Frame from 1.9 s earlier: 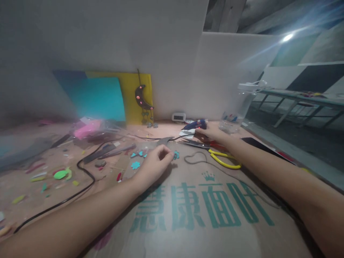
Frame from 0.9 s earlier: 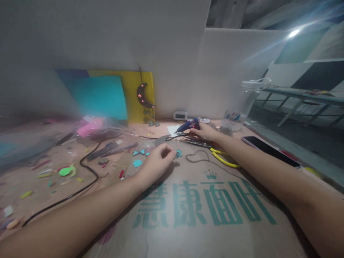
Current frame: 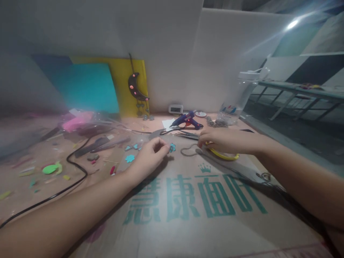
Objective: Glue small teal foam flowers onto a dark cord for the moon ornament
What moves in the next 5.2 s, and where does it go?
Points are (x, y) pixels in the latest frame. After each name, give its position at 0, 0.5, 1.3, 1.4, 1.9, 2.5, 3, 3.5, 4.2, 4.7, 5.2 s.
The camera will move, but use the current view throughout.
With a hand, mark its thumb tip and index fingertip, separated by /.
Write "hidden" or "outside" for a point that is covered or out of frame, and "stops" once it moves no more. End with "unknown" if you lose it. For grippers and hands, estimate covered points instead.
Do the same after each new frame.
small teal foam flower: (173, 148) (173, 148) (176, 152) (176, 153) (177, 155) (178, 156) (178, 154) (178, 155) (179, 155) (178, 157) (172, 149)
short dark cord: (189, 148) (189, 148) (182, 148) stops
left hand: (169, 146)/(167, 151) (170, 146)/(167, 151) (174, 149)/(171, 154) (173, 150)/(171, 155) (174, 153)/(172, 157) (175, 155)/(175, 158) (177, 154)/(176, 158) (177, 154)/(175, 158) (178, 155)/(177, 157) (177, 156)/(177, 159) (173, 149)/(171, 152)
right hand: (206, 146)/(201, 150) (198, 138)/(201, 142) (186, 150)/(184, 152) (185, 150)/(183, 151) (184, 152)/(181, 153) (182, 155)/(180, 155) (184, 152)/(180, 154) (183, 154)/(182, 154) (183, 155)/(181, 156) (183, 154)/(180, 157) (196, 140)/(192, 135)

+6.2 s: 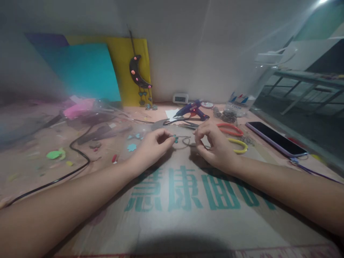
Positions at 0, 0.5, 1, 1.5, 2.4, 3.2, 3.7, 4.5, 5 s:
short dark cord: (185, 140) (186, 141) (184, 144) (181, 151) hidden (184, 138) (183, 138) hidden hidden
left hand: (176, 138)/(173, 142) (176, 139)/(173, 142) (178, 141)/(175, 144) (178, 143)/(176, 145) (182, 144)/(180, 144) (179, 137)/(173, 140) (178, 138)/(174, 141) (180, 140)/(177, 143) (180, 142)/(177, 145)
right hand: (199, 141)/(200, 143) (198, 141)/(197, 141) (187, 141)/(184, 139) (182, 145)/(182, 142) (184, 140)/(185, 140) (201, 119)/(199, 125) (212, 105)/(210, 115) (189, 134)/(185, 126) (183, 143)/(181, 141)

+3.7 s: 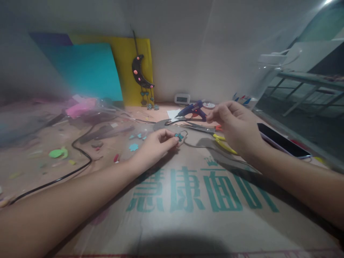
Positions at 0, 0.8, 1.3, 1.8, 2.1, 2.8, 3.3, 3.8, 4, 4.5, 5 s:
small teal foam flower: (179, 136) (183, 140) (184, 142) (184, 143) (183, 145) (183, 142) stops
left hand: (180, 139)/(176, 141) (182, 141)/(179, 144) (183, 143)/(179, 145) (183, 143)/(182, 144) (181, 143)/(180, 147) (181, 140)/(181, 145) (180, 140)/(181, 145) (181, 141)/(182, 146) (181, 141)/(182, 145) (182, 140)/(181, 144) (181, 143)/(182, 134)
right hand: (216, 106)/(213, 115) (192, 134)/(187, 127) (185, 143)/(183, 142) (182, 144)/(187, 147) (184, 146)/(184, 147) (187, 145)/(188, 138) (187, 143)/(188, 143) (187, 145)/(184, 143) (187, 145)/(184, 143) (189, 141)/(188, 136) (187, 142)/(187, 149)

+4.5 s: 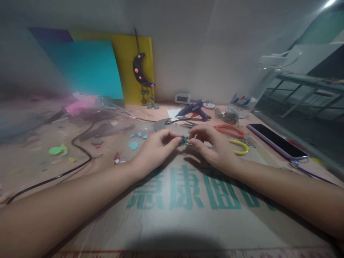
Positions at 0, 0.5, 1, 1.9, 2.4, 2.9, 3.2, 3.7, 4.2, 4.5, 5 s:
left hand: (182, 139)/(181, 143) (181, 142)/(182, 133) (181, 142)/(183, 134) (180, 142)/(180, 142) (180, 138)/(177, 140) (182, 139)/(178, 141) (182, 140)/(179, 141) (183, 140)/(179, 142) (183, 139)/(179, 142) (183, 143)/(182, 141) (183, 144)/(182, 141)
right hand: (190, 140)/(189, 135) (187, 141)/(187, 148) (187, 141)/(187, 147) (199, 135)/(191, 134) (189, 141)/(189, 136) (188, 145)/(182, 140) (190, 145)/(182, 141) (191, 143)/(181, 140) (190, 139)/(187, 136) (189, 140)/(189, 143) (189, 145)/(189, 145)

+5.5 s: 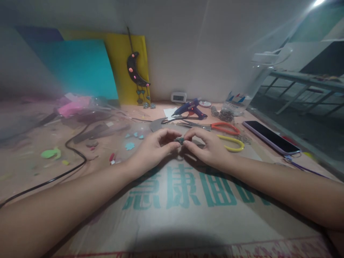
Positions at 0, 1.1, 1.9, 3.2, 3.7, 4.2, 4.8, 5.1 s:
left hand: (181, 144)/(181, 138) (167, 128)/(169, 138) (180, 141)/(178, 143) (177, 140)/(174, 144) (177, 142)/(176, 145) (179, 140)/(178, 142) (179, 141)/(178, 144) (179, 142)/(180, 138)
right hand: (185, 142)/(186, 143) (184, 135)/(187, 138) (183, 136)/(184, 141) (188, 136)/(184, 133) (183, 140)/(182, 143) (183, 143)/(182, 146) (182, 143)/(181, 147) (184, 140)/(183, 144)

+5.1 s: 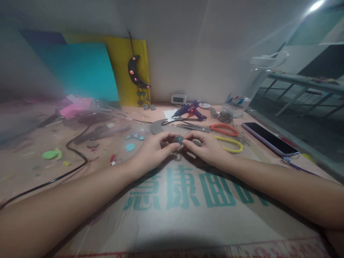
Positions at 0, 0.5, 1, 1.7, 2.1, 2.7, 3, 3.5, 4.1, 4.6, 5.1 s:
left hand: (179, 143)/(180, 139) (177, 141)/(175, 142) (176, 142)/(176, 141) (177, 143)/(177, 142) (176, 144)/(176, 145) (175, 145)/(177, 146) (177, 144)/(178, 141) (178, 142)/(178, 136) (169, 134)/(170, 130) (166, 134)/(170, 134) (176, 141)/(177, 139)

